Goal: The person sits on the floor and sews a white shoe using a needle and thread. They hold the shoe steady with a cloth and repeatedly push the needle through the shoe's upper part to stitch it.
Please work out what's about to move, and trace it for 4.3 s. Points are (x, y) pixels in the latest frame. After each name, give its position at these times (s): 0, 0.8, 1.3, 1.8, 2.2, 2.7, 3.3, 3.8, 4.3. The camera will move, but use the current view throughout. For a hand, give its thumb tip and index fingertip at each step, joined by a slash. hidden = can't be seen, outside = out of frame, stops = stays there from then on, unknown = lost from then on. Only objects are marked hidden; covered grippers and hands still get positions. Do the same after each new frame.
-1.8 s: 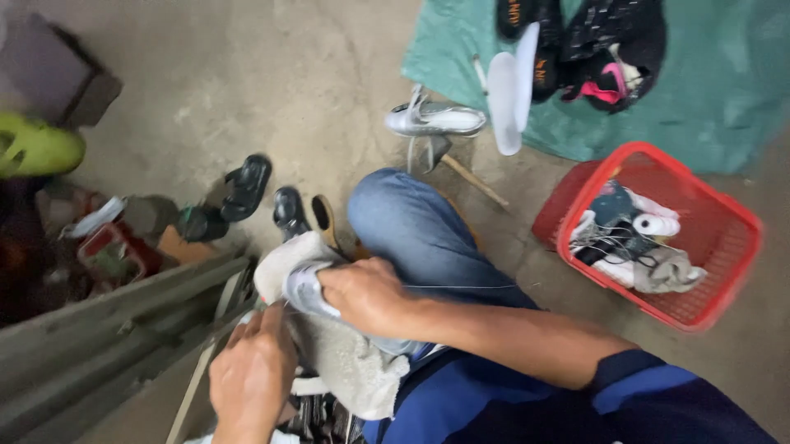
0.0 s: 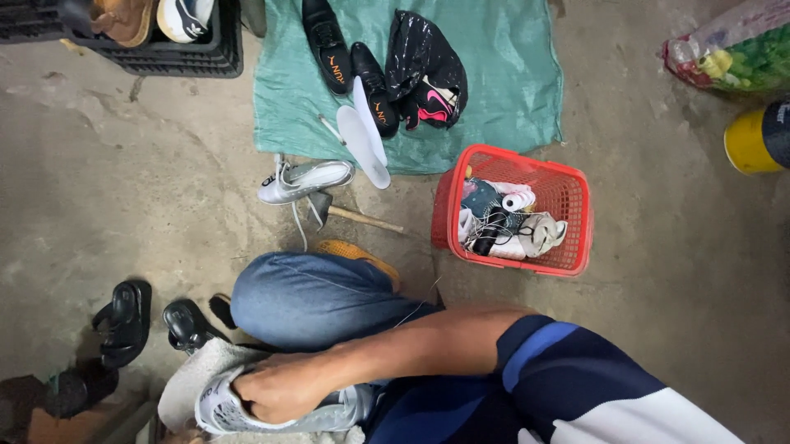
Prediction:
white speckled sneaker: (278, 407) (275, 401) (273, 388) (272, 392) (274, 389) (284, 384) (283, 376) (260, 387) (296, 392)
wooden-handled sewing awl: hidden (218, 439) (219, 433) (222, 422) outside outside outside outside outside
white sewing thread: (413, 311) (405, 312) (402, 315) (393, 316) (245, 419) (186, 426) (203, 393) (199, 431) (207, 409)
right hand: (253, 406)/(255, 404) (254, 397)/(263, 394) (261, 389)/(260, 393) (259, 375)/(265, 374) (279, 365)/(276, 374) (259, 355)/(261, 369) (285, 344)/(269, 344) (264, 348)/(243, 330) (239, 392)/(194, 373)

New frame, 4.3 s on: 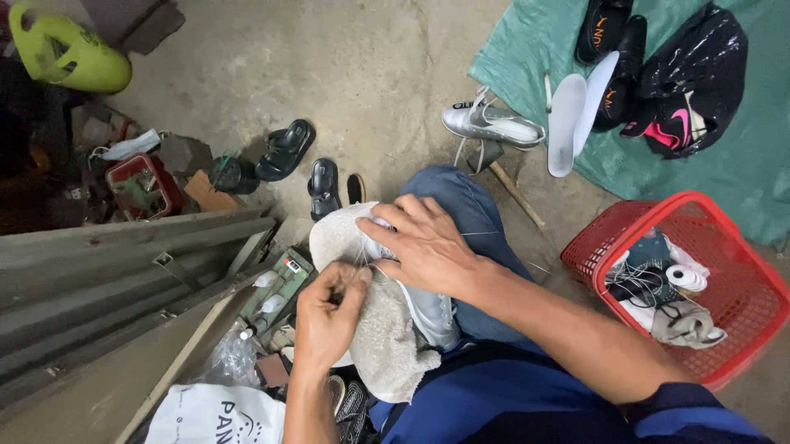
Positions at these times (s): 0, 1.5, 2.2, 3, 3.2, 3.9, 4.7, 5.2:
white speckled sneaker: (420, 294) (413, 267) (415, 283) (415, 274) (414, 273) (419, 274) (413, 267) (420, 255)
wooden-handled sewing awl: (346, 281) (374, 270) (343, 293) (336, 279) (341, 258) (233, 416) (359, 288) (369, 276)
white sewing thread: (362, 255) (473, 227) (361, 273) (355, 268) (372, 262) (332, 299) (384, 269) (394, 264)
left hand: (362, 275)/(360, 293) (402, 260)/(368, 250) (356, 291)/(342, 281) (326, 277)/(331, 267) (357, 259)/(349, 235) (252, 388)/(255, 401) (372, 267)/(384, 260) (380, 253)/(393, 251)
right hand: (378, 260)/(363, 223) (533, 183)/(548, 196) (381, 263)/(375, 215) (424, 243)/(443, 249) (418, 236)/(448, 253) (492, 222)/(496, 227) (440, 253)/(429, 244) (467, 263)/(445, 249)

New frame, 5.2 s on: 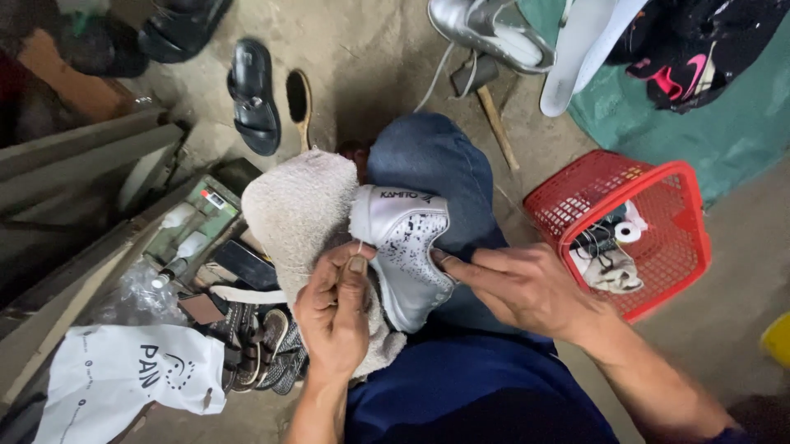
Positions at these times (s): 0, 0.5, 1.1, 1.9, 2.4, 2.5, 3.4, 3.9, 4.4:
white speckled sneaker: (402, 257) (385, 284) (393, 269) (400, 262) stops
wooden-handled sewing awl: (337, 296) (314, 336) (248, 313) (291, 235) (316, 244) (322, 246) (404, 275) (366, 332) (383, 285)
white sewing thread: (360, 245) (332, 274) (490, 209) stops
white wax stick: (567, 11) (567, 11) (567, 11) (567, 11) (554, 13) (558, 20) (407, 211) (363, 259) (382, 239)
left hand: (353, 264)/(370, 257) (329, 336)/(313, 309) (248, 310)/(247, 294) (285, 241)/(265, 220) (361, 200)/(360, 213) (355, 211)/(347, 203) (406, 300)/(408, 273) (366, 352)/(368, 330) (375, 319)/(383, 288)
right hand: (465, 279)/(441, 261) (394, 282)/(387, 247) (370, 258)/(374, 236) (499, 111)/(495, 111) (545, 35)/(550, 14) (550, 32)/(559, 26) (440, 232)/(417, 224) (402, 277)/(381, 259) (416, 259)/(395, 243)

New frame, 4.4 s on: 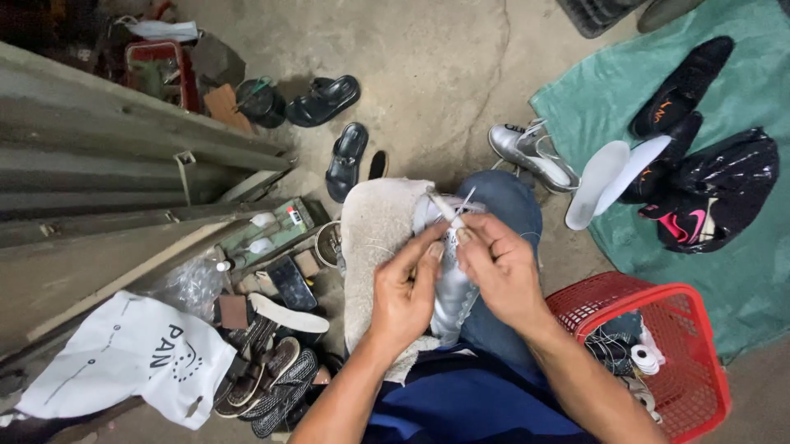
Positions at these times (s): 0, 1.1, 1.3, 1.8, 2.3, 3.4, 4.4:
white speckled sneaker: (451, 274) (451, 274) (451, 274) (451, 274) (429, 264) stops
wooden-handled sewing awl: (447, 227) (364, 259) (366, 258) (372, 253) (336, 271) (377, 250) (388, 252)
white wax stick: (447, 212) (557, 232) (567, 232) hidden hidden hidden hidden
left hand: (434, 252)/(446, 229) (359, 243)/(371, 227) (360, 242)/(372, 232) (373, 266)/(368, 246) (359, 270)/(356, 275) (370, 282)/(374, 252) (366, 279)/(384, 252)
right hand: (466, 235)/(453, 223) (556, 237)/(547, 241) (568, 239)/(562, 241) (501, 257)/(502, 231) (423, 255)/(440, 248) (410, 252)/(446, 268) (414, 259)/(434, 274)

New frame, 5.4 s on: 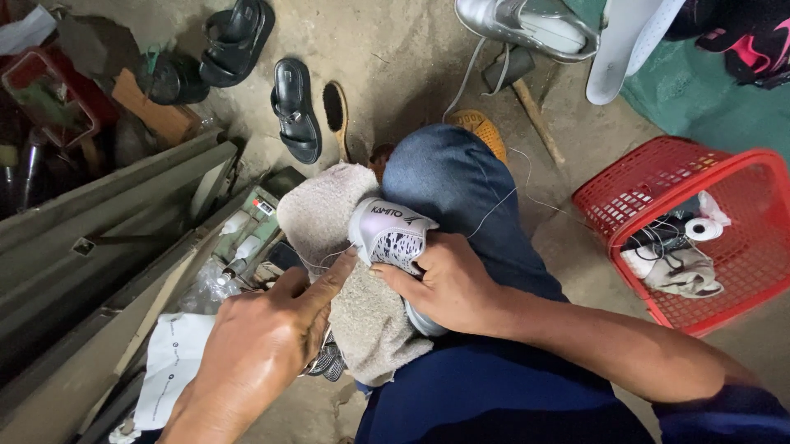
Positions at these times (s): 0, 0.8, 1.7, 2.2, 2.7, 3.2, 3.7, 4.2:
white speckled sneaker: (397, 255) (398, 262) (416, 358) (393, 326) (392, 288) (395, 274) (402, 278) (396, 289)
wooden-handled sewing awl: (339, 269) (345, 259) (316, 309) (309, 308) (310, 297) (309, 287) (323, 274) (322, 256)
white sewing thread: (494, 207) (494, 207) (504, 244) (509, 263) (500, 239) (499, 238) (520, 241) (512, 247)
left hand: (312, 319)/(349, 257) (330, 296)/(355, 246) (320, 341)/(332, 294) (322, 326)/(323, 297) (315, 317)/(322, 293) (319, 313)/(328, 289) (325, 298)/(326, 273) (302, 289)/(327, 255)
right hand: (377, 272)/(400, 276) (378, 269)/(401, 277) (497, 374)/(487, 370) (390, 307)/(398, 313) (384, 263)/(380, 252) (397, 253)/(382, 240) (402, 250)/(381, 237) (406, 269)/(394, 254)

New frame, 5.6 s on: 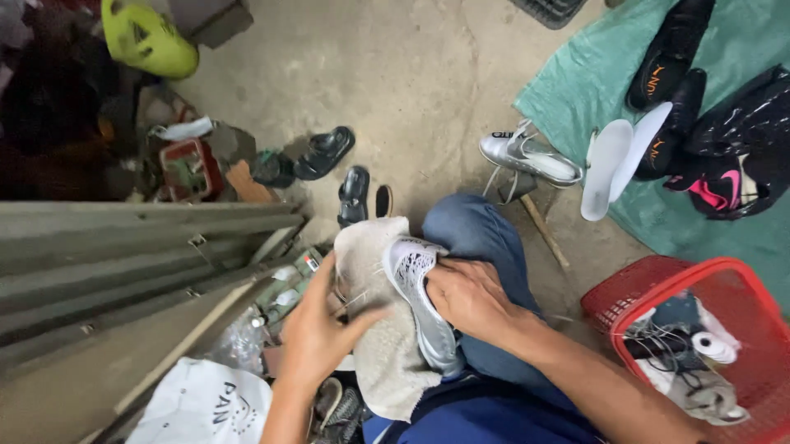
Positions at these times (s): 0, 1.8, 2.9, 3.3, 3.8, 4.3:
white speckled sneaker: (421, 300) (421, 328) (431, 309) (429, 296) (429, 295) (447, 300)
wooden-handled sewing awl: (339, 308) (327, 287) (377, 327) (342, 321) (332, 335) (295, 377)
white sewing thread: (360, 294) (348, 275) (378, 301) (366, 285) (365, 293) (369, 299)
left hand: (381, 314)/(331, 260) (324, 305)/(316, 280) (378, 333)/(373, 366) (353, 311)/(344, 325) (346, 336)/(349, 339) (273, 346)/(274, 374)
right hand: (435, 280)/(440, 286) (387, 288)/(382, 283) (390, 283)/(382, 255) (447, 266)/(443, 241) (458, 282)/(468, 285) (583, 198)/(595, 214)

